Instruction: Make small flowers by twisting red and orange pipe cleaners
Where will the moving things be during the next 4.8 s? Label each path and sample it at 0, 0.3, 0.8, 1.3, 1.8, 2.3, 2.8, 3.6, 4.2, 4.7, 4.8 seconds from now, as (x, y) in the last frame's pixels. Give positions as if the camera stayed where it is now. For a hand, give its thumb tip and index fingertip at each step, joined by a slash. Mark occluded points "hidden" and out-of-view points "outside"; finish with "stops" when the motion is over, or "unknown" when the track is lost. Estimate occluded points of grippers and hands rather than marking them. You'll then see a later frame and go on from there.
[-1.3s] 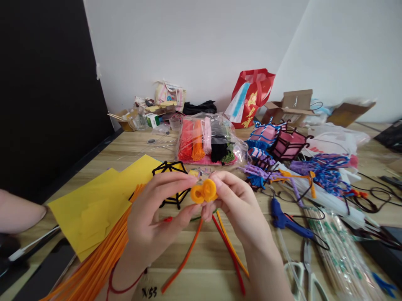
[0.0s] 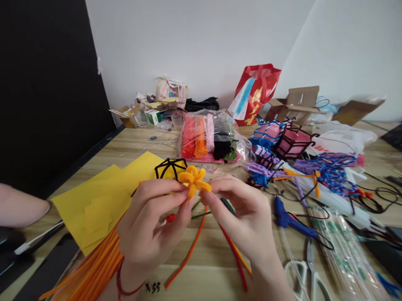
orange pipe cleaner flower: (195, 181) (198, 181) (201, 183) (198, 184) (201, 193) (201, 188) (198, 185) (198, 186) (198, 189) (188, 186) (188, 185)
left hand: (186, 194)/(192, 199) (188, 196)/(195, 196) (186, 194)/(193, 197) (184, 188)/(187, 191) (195, 199)/(193, 188) (200, 195)/(199, 187) (185, 189)/(194, 186) (189, 187)/(192, 189) (187, 185)/(192, 190) (195, 183)/(200, 186) (195, 180)/(200, 187)
right hand: (201, 196)/(203, 200) (204, 192)/(206, 191) (212, 188)/(212, 190) (210, 191)/(208, 182) (203, 190)/(210, 196) (204, 188)/(211, 199) (205, 189)/(202, 192) (204, 188)/(203, 190) (201, 194)/(204, 193) (205, 187)/(205, 176) (200, 191)/(200, 174)

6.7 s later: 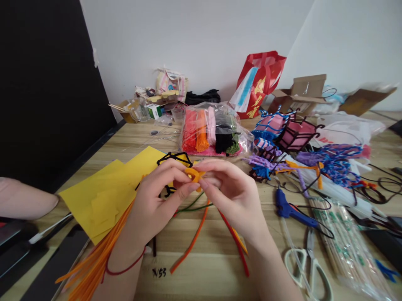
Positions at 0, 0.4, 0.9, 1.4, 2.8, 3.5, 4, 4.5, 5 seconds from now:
orange pipe cleaner flower: (193, 176) (197, 175) (198, 186) (197, 186) (190, 184) (193, 178) (195, 179) (199, 180) (199, 170)
left hand: (197, 181)/(191, 191) (196, 180)/(192, 187) (192, 182)/(191, 191) (192, 179)/(194, 185) (180, 173)/(177, 174) (196, 181)/(195, 193) (190, 177)/(190, 192) (196, 180)/(197, 192) (189, 178)/(195, 177)
right hand: (198, 183)/(197, 172) (201, 180)/(201, 164) (205, 181)/(209, 177) (203, 177)/(201, 176) (198, 180)/(205, 179) (194, 184)/(196, 180) (204, 184)/(205, 175) (200, 185)/(204, 179) (202, 180)/(206, 171)

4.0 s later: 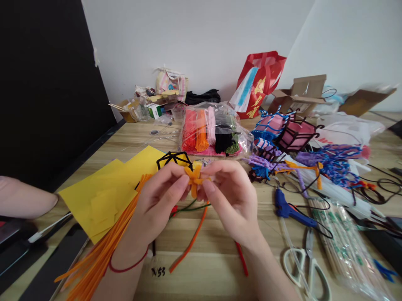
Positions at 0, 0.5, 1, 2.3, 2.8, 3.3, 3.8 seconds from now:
orange pipe cleaner flower: (194, 179) (198, 180) (198, 169) (193, 178) (192, 180) (196, 190) (195, 190)
left hand: (189, 177)/(189, 191) (195, 180)/(196, 192) (188, 178)/(194, 177) (189, 184)/(191, 170) (187, 186)/(195, 173) (199, 196)/(199, 174) (197, 195)/(203, 181)
right hand: (203, 183)/(204, 174) (200, 185)/(203, 178) (201, 179)/(205, 171) (196, 187)/(209, 173) (196, 187)/(199, 174) (202, 189)/(207, 186) (200, 192)/(207, 178)

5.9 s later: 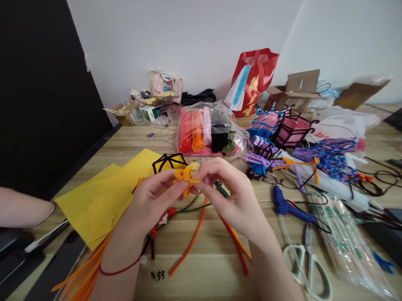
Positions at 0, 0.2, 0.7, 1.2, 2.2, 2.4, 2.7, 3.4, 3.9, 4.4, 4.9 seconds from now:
orange pipe cleaner flower: (187, 180) (191, 175) (190, 176) (190, 178) (186, 185) (188, 185) (191, 175) (193, 177) (196, 185) (198, 186) (197, 177)
left hand: (189, 181)/(193, 179) (188, 181)/(189, 175) (192, 183)/(187, 178) (189, 186)/(190, 182) (188, 187)/(192, 186) (192, 188)/(190, 187) (192, 179)/(192, 181) (182, 181)/(191, 181) (176, 187)/(192, 194) (178, 190)/(193, 196) (187, 179)/(188, 185)
right hand: (197, 182)/(195, 184) (192, 181)/(199, 176) (187, 187)/(195, 182) (190, 189)/(196, 178) (193, 187)/(191, 183) (197, 180)/(194, 180) (188, 185)/(192, 175) (188, 189)/(196, 176) (194, 195)/(196, 180) (194, 192)/(194, 182) (197, 179)/(195, 175)

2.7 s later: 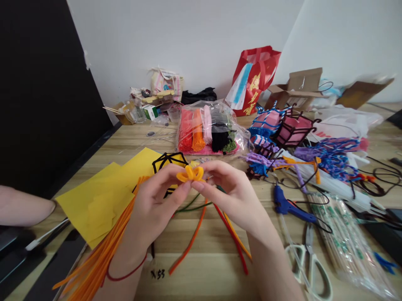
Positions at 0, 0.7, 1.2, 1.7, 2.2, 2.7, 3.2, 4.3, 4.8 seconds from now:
orange pipe cleaner flower: (191, 174) (193, 176) (196, 185) (198, 186) (197, 176) (196, 174) (195, 179) (195, 181) (198, 182)
left hand: (192, 179)/(192, 180) (182, 180)/(191, 181) (176, 187)/(192, 193) (177, 189)/(193, 195) (186, 179)/(188, 184) (190, 175)/(185, 186) (183, 178)/(187, 180) (177, 191)/(188, 186) (177, 190)/(187, 187)
right hand: (187, 184)/(192, 175) (188, 189)/(196, 176) (194, 195)/(196, 180) (194, 192)/(194, 181) (197, 179)/(196, 175) (195, 178)/(193, 172) (192, 186)/(193, 183) (188, 189)/(192, 178) (190, 190)/(192, 180)

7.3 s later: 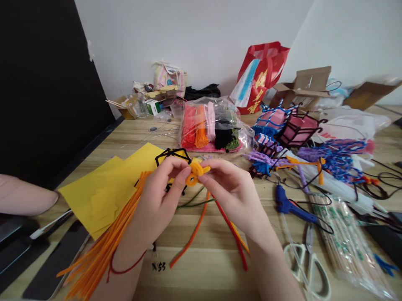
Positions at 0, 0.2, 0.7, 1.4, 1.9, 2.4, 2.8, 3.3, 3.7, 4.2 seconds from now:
orange pipe cleaner flower: (197, 172) (195, 175) (196, 174) (198, 175) (202, 170) (201, 173) (197, 181) (200, 172) stops
left hand: (189, 169)/(191, 175) (189, 169)/(193, 180) (186, 174)/(189, 179) (190, 170)/(190, 183) (199, 179)/(196, 181) (186, 176)/(191, 185) (187, 174)/(185, 190) (187, 176)/(185, 193) (195, 182)/(199, 172) (195, 181)/(198, 174)
right hand: (195, 177)/(195, 171) (194, 178)/(193, 172) (191, 183)/(197, 172) (198, 180)/(195, 175) (198, 175)/(201, 166) (196, 180)/(199, 169) (195, 185)/(192, 180) (200, 174)/(205, 164) (205, 173)/(208, 165) (203, 176)/(208, 167)

